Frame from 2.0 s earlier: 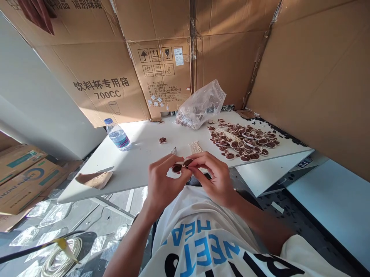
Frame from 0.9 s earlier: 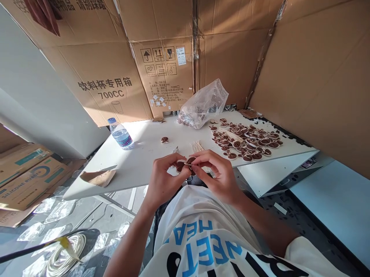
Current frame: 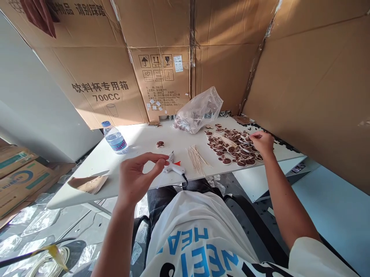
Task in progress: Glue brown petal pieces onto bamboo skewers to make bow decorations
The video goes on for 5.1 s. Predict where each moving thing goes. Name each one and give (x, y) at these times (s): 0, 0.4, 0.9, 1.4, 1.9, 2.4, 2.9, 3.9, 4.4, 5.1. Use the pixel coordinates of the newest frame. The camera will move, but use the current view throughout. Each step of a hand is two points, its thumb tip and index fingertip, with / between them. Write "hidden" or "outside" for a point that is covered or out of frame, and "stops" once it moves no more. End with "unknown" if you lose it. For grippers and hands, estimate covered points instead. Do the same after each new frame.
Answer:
thin cream cord strip: hidden hidden (201, 157) (202, 152) (202, 159) (194, 168) (191, 174) (192, 169) (190, 176) (186, 165)
left hand: (164, 160)/(167, 160) (168, 161)/(168, 160) (167, 160)/(165, 163) (152, 154)/(159, 168) (176, 162)/(176, 150) (186, 171)/(190, 171) (194, 183)/(190, 190) (191, 179)/(190, 175) (194, 184)/(194, 189) (185, 168)/(188, 166)

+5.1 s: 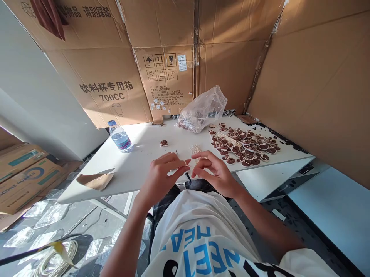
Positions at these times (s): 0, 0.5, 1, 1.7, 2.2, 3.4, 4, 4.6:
thin cream cord strip: (190, 164) (193, 161) (197, 168) (195, 164) (201, 163) (200, 167) stops
left hand: (189, 167)/(192, 165) (183, 163)/(183, 168) (198, 176)/(196, 182) (195, 167)/(197, 161) (199, 171)/(203, 166) (200, 169)/(202, 169) (200, 171)/(201, 170) (201, 169)/(198, 170)
right hand: (195, 170)/(191, 159) (201, 165)/(197, 167) (202, 162)/(199, 164) (197, 164)/(196, 169) (199, 163)/(202, 167) (201, 169)/(203, 168) (202, 171)/(203, 172) (200, 169)/(199, 168)

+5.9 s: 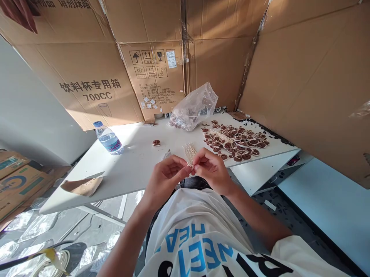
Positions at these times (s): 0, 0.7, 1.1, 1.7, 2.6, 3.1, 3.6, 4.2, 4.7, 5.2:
left hand: (193, 167)/(190, 170) (192, 168)/(188, 170) (192, 168)/(186, 171) (189, 167)/(185, 172) (188, 169)/(184, 174) (186, 166)/(184, 168) (186, 166)/(185, 167) (185, 163)/(183, 166) (183, 169)/(185, 168) (185, 169)/(183, 172)
right hand: (192, 168)/(195, 168) (192, 170)/(192, 170) (190, 171)/(193, 170) (192, 168)/(194, 168) (191, 172)/(194, 173) (189, 169)/(189, 168) (189, 169)/(189, 168) (191, 165)/(194, 166) (189, 167)/(187, 169) (188, 170)/(190, 170)

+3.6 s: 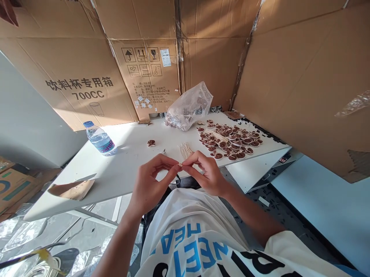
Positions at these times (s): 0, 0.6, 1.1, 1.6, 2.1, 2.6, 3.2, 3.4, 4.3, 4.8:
left hand: (181, 166)/(179, 167) (180, 164)/(177, 167) (178, 169)/(180, 168) (179, 169)/(178, 173) (175, 169)/(173, 172) (176, 168)/(175, 169) (180, 168)/(178, 169) (181, 169)/(180, 169) (182, 172)/(184, 167) (180, 171)/(184, 171)
right hand: (183, 169)/(184, 168) (186, 165)/(188, 166) (183, 168)/(182, 169) (182, 170)/(185, 171) (185, 169)/(187, 169) (190, 162)/(186, 164) (184, 171)/(182, 164) (183, 172)/(183, 166) (183, 171)/(183, 166) (182, 174)/(180, 166)

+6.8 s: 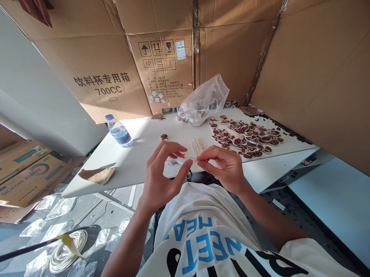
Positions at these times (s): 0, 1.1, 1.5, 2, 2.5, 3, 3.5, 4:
thin cream cord strip: (195, 160) (198, 166) (201, 164) (201, 164) (201, 165) (200, 166) stops
left hand: (192, 162)/(191, 157) (201, 172)/(201, 163) (198, 168)/(199, 166) (197, 167)/(197, 168) (196, 166)/(197, 169) (197, 167)/(199, 165) (195, 168)/(196, 171) (193, 167)/(195, 171)

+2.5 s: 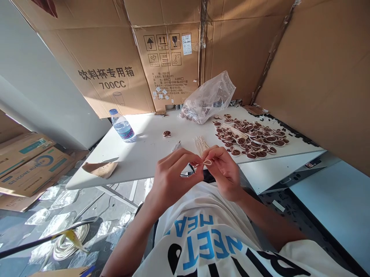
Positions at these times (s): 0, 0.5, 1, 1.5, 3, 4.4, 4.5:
right hand: (208, 161)/(208, 162) (208, 164)/(207, 163) (205, 166)/(204, 163) (205, 164)/(205, 163) (205, 168)/(204, 153) (206, 161)/(204, 162) (206, 161)/(204, 161)

